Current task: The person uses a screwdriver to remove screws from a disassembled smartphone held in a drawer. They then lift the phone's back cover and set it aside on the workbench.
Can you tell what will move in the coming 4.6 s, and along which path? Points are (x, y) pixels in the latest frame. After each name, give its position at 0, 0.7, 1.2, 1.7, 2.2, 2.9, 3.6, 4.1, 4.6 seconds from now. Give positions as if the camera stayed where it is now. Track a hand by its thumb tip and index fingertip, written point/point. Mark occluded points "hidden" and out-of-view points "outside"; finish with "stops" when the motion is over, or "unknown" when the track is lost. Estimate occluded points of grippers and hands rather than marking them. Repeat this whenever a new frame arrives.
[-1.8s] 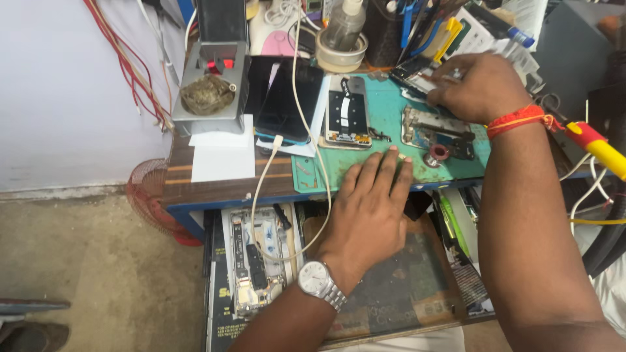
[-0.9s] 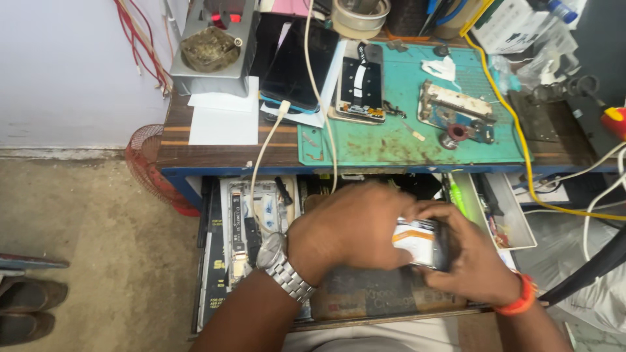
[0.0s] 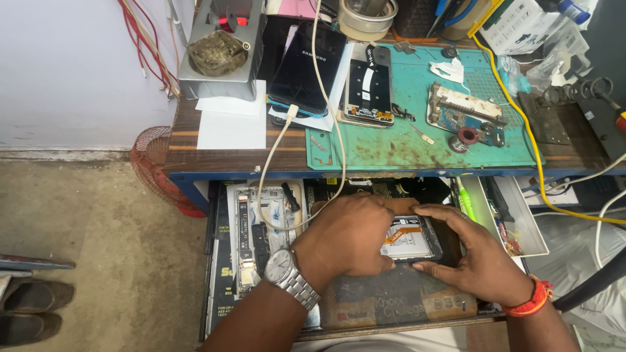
opened smartphone with white battery and orange flex cable: (401, 238) (408, 230) (433, 205) (440, 207) (426, 227) (396, 256) (387, 251) stops
dark blue phone back cover: hidden (420, 255) (416, 191) (399, 200) stops
left hand: (384, 265)/(407, 207) (404, 257)/(390, 213) (418, 235)/(399, 201) (425, 231)/(408, 212) (409, 248)/(392, 241) (377, 286)/(387, 236) (359, 283)/(372, 228) (355, 277)/(366, 223) (349, 269)/(361, 226)
right hand: (417, 270)/(415, 211) (419, 273)/(419, 205) (424, 237)/(448, 198) (365, 278)/(368, 264) (438, 236)/(439, 221) (459, 236)/(472, 230) (470, 240)/(475, 232) (460, 249)/(479, 241) (498, 275)/(508, 253)

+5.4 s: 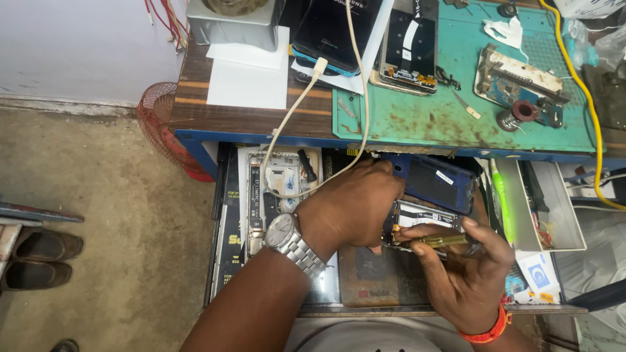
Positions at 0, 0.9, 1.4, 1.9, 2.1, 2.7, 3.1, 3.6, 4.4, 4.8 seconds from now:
small yellow-green screwdriver: (434, 241) (430, 239) (429, 234) (418, 234) (415, 240) (416, 235) (420, 232) (418, 238) (422, 233) (416, 234)
left hand: (374, 250)/(389, 204) (375, 251)/(389, 203) (375, 249)/(393, 197) (378, 252)/(392, 203) (380, 252)/(401, 205) (380, 246)/(389, 237) (379, 247)/(387, 237) (381, 252)/(388, 236) (382, 251)/(383, 236) (384, 250)/(378, 235)
right hand: (421, 248)/(464, 223) (415, 247)/(454, 219) (415, 242)/(445, 214) (421, 248)/(427, 223) (420, 249)/(434, 221) (422, 240)/(443, 210) (430, 238)/(448, 203) (411, 252)/(441, 217) (426, 243)/(445, 208) (416, 244)/(442, 206)

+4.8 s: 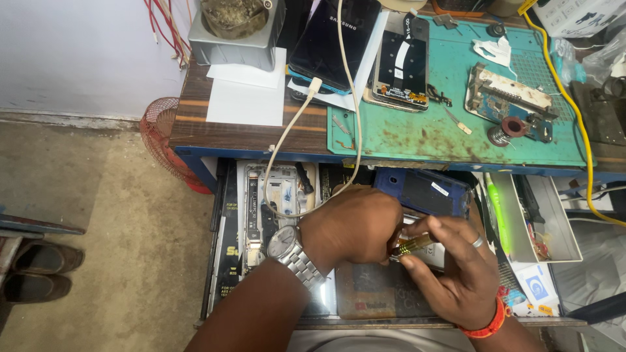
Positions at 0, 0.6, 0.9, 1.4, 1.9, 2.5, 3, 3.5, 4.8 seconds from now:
small yellow-green screwdriver: (411, 245) (433, 222) (434, 223) (422, 223) (420, 223) (410, 220) (418, 213) stops
left hand: (381, 262)/(375, 247) (375, 249)/(370, 246) (377, 225)/(370, 229) (375, 189)/(379, 188) (375, 193)/(378, 192) (375, 213)/(379, 209) (369, 222)/(378, 226) (370, 228)/(380, 229) (370, 234)/(377, 232)
right hand: (412, 256)/(435, 219) (432, 230)/(467, 194) (433, 232)/(466, 195) (423, 231)/(451, 197) (417, 230)/(443, 197) (413, 229)/(418, 195) (426, 221)/(438, 181) (425, 217)/(440, 178) (424, 224)/(438, 186)

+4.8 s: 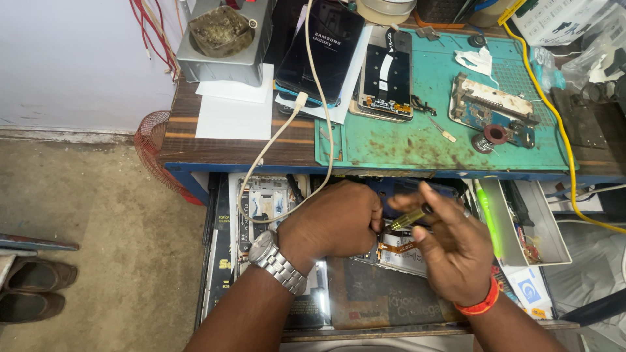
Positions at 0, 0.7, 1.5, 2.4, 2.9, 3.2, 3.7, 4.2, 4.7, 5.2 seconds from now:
small yellow-green screwdriver: (406, 220) (406, 216) (422, 212) (429, 208) (419, 210) (409, 212) (405, 213) (400, 213) (406, 211) (403, 216)
left hand: (361, 240)/(368, 238) (366, 239)/(370, 238) (374, 232)/(368, 235) (382, 233)/(376, 235) (371, 208)/(369, 211) (366, 206)/(369, 208) (363, 211)/(369, 209) (374, 268)/(370, 215) (371, 281)/(371, 207) (348, 279)/(366, 192)
right hand: (413, 229)/(424, 191) (400, 231)/(418, 185) (417, 223)/(442, 180) (424, 217)/(452, 178) (417, 219)/(441, 178) (409, 220)/(428, 182) (400, 220)/(422, 191) (407, 216)/(410, 184) (410, 219)/(417, 183) (404, 222)/(415, 190)

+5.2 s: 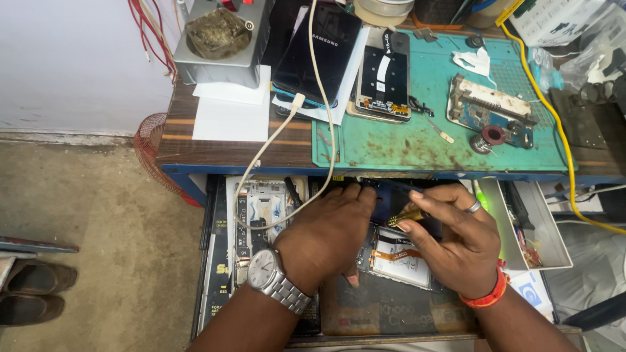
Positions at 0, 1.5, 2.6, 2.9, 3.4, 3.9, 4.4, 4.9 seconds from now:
small yellow-green screwdriver: (402, 218) (401, 213) (416, 211) (422, 206) (424, 203) (397, 223) (387, 235) (384, 238)
left hand: (347, 282)/(365, 194) (368, 239)/(362, 231) (369, 223)/(365, 229) (372, 221)/(370, 221) (370, 208)/(373, 203) (335, 225)/(346, 225) (343, 226)/(350, 224) (343, 227)/(348, 224)
right hand: (403, 225)/(414, 192) (408, 223)/(417, 184) (413, 215)/(437, 174) (418, 209)/(445, 169) (421, 203)/(446, 164) (398, 230)/(417, 191) (386, 241)/(399, 203) (385, 248)/(397, 208)

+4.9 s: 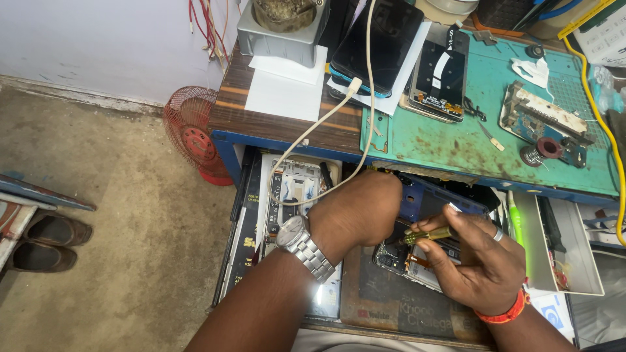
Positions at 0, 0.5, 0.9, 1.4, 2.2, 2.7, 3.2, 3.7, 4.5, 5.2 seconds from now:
small yellow-green screwdriver: (424, 236) (422, 237) (419, 236) (418, 236) (424, 233) (440, 216) (470, 205) (456, 223) (454, 215) (460, 223)
left hand: (377, 220)/(381, 218) (377, 222)/(382, 220) (379, 227)/(382, 222) (378, 224)/(382, 220) (373, 228)/(378, 229) (373, 225)/(380, 224) (387, 280)/(406, 221) (375, 275)/(397, 220) (385, 277)/(402, 224) (391, 271)/(410, 225)
right hand: (422, 246)/(444, 207) (424, 244)/(439, 201) (408, 247)/(432, 207) (411, 250)/(427, 209) (425, 242)/(446, 209) (440, 221)/(464, 189) (483, 210)/(502, 201) (461, 239)/(465, 222) (479, 240)/(483, 226) (528, 252)/(538, 247)

